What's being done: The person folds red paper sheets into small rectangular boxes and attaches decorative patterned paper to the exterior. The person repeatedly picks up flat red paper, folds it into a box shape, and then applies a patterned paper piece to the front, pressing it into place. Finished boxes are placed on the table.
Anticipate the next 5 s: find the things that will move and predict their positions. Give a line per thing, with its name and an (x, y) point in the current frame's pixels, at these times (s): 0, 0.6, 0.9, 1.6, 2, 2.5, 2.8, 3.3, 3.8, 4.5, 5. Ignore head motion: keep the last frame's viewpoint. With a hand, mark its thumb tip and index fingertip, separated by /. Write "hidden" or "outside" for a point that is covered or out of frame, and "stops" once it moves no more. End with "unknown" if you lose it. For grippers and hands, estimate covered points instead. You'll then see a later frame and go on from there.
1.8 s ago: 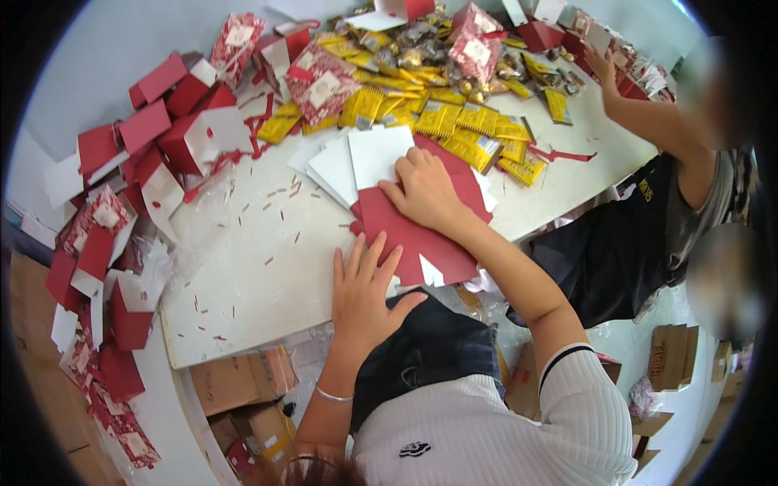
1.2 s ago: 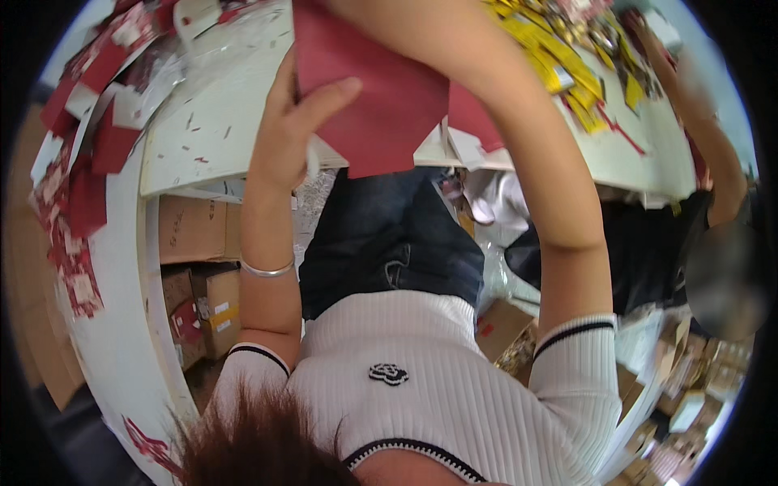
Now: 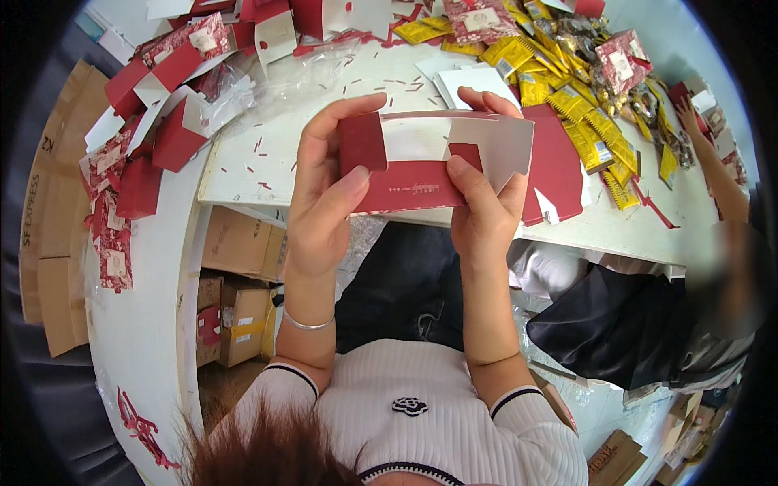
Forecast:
red floral gift box: (425, 164) (390, 173) (417, 166) (427, 163) (464, 121) (381, 188) (397, 182) (388, 159) stops
red ribbon strip: hidden hidden hidden hidden hidden hidden hidden hidden (398, 41) (411, 29) (452, 188)
left hand: (356, 179)/(350, 89) (343, 175)/(336, 130) (384, 200)/(399, 202) (400, 190)/(367, 123) (315, 186)/(333, 131) (325, 209)/(354, 168) (380, 211)/(384, 178) (319, 192)/(372, 202) (329, 204)/(365, 205) (327, 199)/(347, 200) (384, 173)/(383, 146)
right hand: (456, 161)/(492, 95) (436, 180)/(444, 121) (460, 181)/(456, 163) (531, 183)/(513, 113) (451, 181)/(521, 110) (419, 232)/(408, 188) (384, 226)/(395, 173) (425, 61)/(425, 52) (398, 47)/(402, 44) (405, 29)/(410, 27) (529, 166)/(505, 154)

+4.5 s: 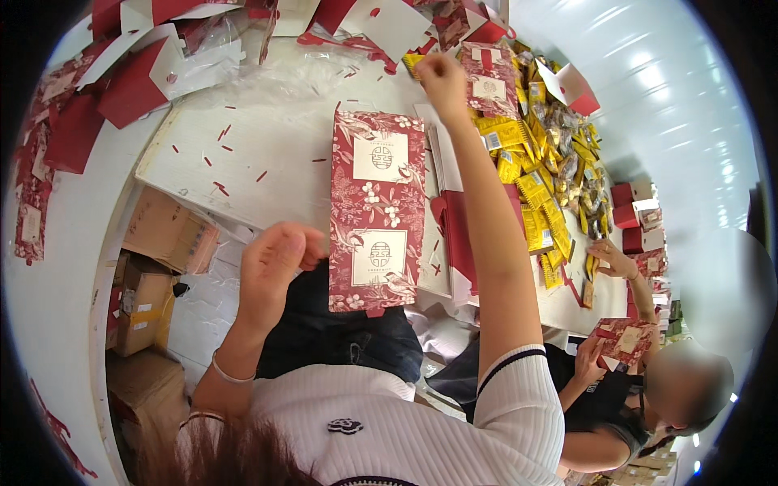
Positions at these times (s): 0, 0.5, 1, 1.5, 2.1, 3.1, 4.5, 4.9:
red floral gift box: (377, 207) (377, 207) (377, 207) (377, 207) (377, 207) (376, 217) (380, 225) (389, 226)
red ribbon strip: (422, 67) (449, 274) (439, 259) (413, 306) (406, 287) (400, 200) (408, 207) (410, 197)
left hand: (300, 239)/(317, 241) (386, 240)/(389, 208) (391, 270)/(387, 243) (407, 312)/(420, 267) (393, 291)/(385, 238) (329, 218)/(328, 227) (360, 220)/(365, 218) (383, 240)/(382, 229)
right hand: (417, 65)/(422, 64) (519, 272)/(504, 258) (477, 294)/(487, 268) (418, 306)/(427, 296) (400, 294)/(405, 277) (403, 206)/(405, 195) (402, 214)/(405, 201) (397, 203)/(396, 193)

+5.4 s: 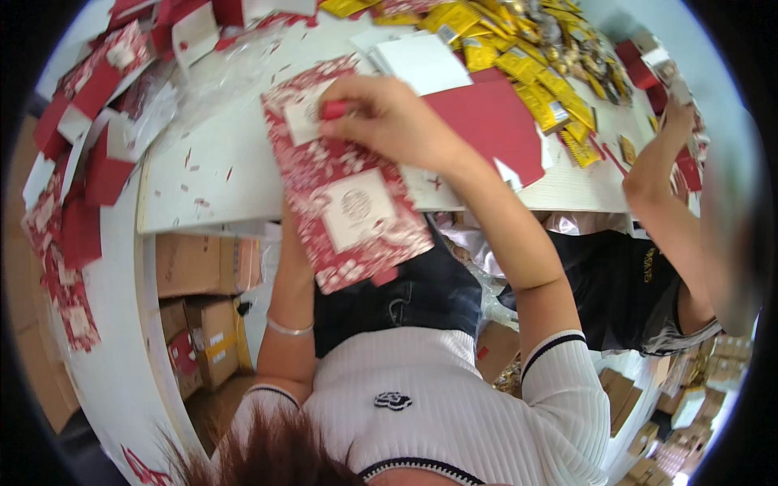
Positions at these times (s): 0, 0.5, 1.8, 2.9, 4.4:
red floral gift box: (480, 122) (480, 122) (301, 123) (345, 162) (342, 154)
left hand: (324, 178)/(341, 172) (292, 191)/(308, 196) (249, 125)/(271, 96) (292, 166)/(266, 99) (338, 226)/(316, 203)
right hand: (323, 130)/(324, 119) outside (454, 117)/(365, 59) (424, 166)/(411, 82) (377, 154)/(390, 91)

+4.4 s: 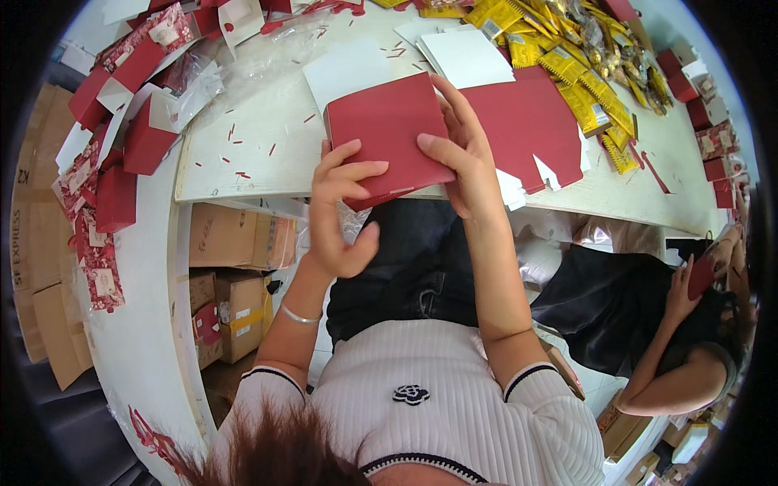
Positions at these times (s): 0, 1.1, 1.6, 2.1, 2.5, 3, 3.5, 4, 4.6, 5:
red floral gift box: (387, 136) (356, 164) (369, 114) (377, 119) stops
red ribbon strip: hidden hidden hidden hidden (415, 11) outside (373, 127) (453, 211) (411, 180) (429, 189)
left hand: (377, 206)/(357, 180) (336, 168)/(336, 138) (337, 133)/(354, 118) (329, 169)/(354, 158) (286, 206)/(313, 198) (274, 184)/(297, 178) (336, 145)/(325, 135) (370, 151)/(359, 141) (375, 168)/(381, 139) (395, 191)/(390, 170)
right hand: (420, 138)/(436, 80) (406, 184)/(369, 147) (431, 38)/(412, 18) (403, 17)/(405, 16) (424, 16)/(412, 11) outside (383, 128)/(386, 96) (462, 219)/(445, 201) (442, 179)/(448, 184) (426, 198)/(427, 163)

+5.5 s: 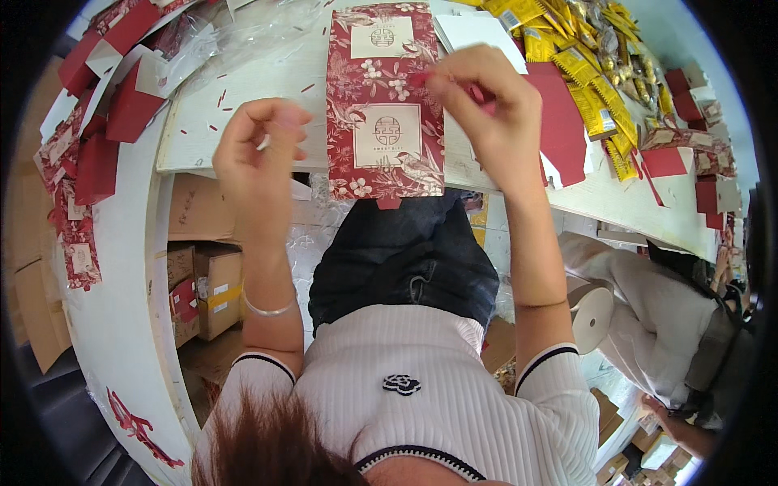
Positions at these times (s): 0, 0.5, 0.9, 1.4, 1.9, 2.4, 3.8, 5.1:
red floral gift box: (384, 97) (385, 100) (390, 117) (398, 131) (400, 132) (401, 130) (408, 143) hidden
red ribbon strip: (444, 84) (412, 79) (421, 87) (419, 106) (437, 111) (428, 111) (413, 93) hidden
red floral gift box: (553, 119) (553, 119) (553, 119) (553, 119) (553, 119) (553, 119) (553, 119) (548, 68)
left hand: (317, 114)/(324, 116) (366, 114)/(377, 108) (374, 126)/(385, 116) unknown
right hand: (431, 95)/(434, 84) (402, 81)/(398, 72) (413, 86)/(406, 76) (420, 107)/(419, 96) (424, 115)/(422, 100) (423, 108)/(419, 98) (403, 107)/(391, 88) (489, 0)/(511, 28)

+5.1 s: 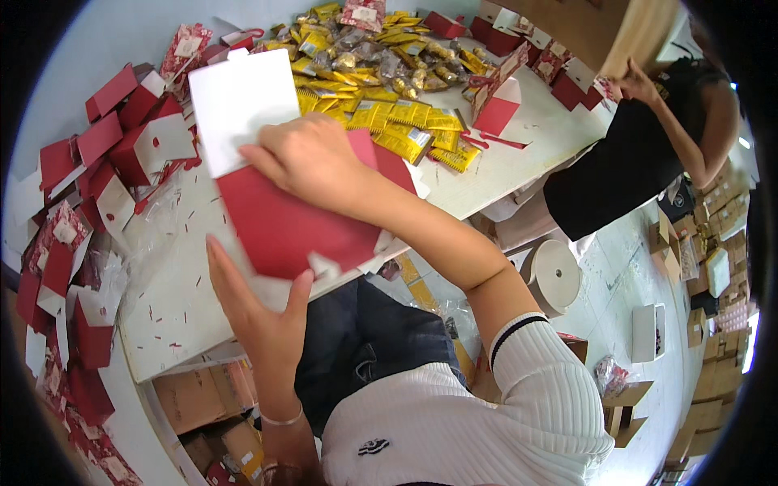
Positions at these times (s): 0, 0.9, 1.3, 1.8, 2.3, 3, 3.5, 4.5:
red floral gift box: (292, 194) (256, 241) (222, 253) (240, 252) (232, 269) (229, 263) (234, 242) (239, 286)
left hand: (304, 273)/(216, 241) (167, 345)/(133, 236) (215, 292)/(142, 244) (204, 283)/(161, 229) (205, 288)/(191, 269) (221, 286)/(189, 257) (226, 379)/(211, 331) (249, 311)/(232, 283)
right hand: (249, 158)/(279, 160) (286, 273)/(242, 175) (253, 291)/(224, 153) (259, 229)/(244, 168) (260, 230)/(234, 221) (263, 256)/(238, 233) (271, 252)/(247, 160) (260, 298)/(226, 278)

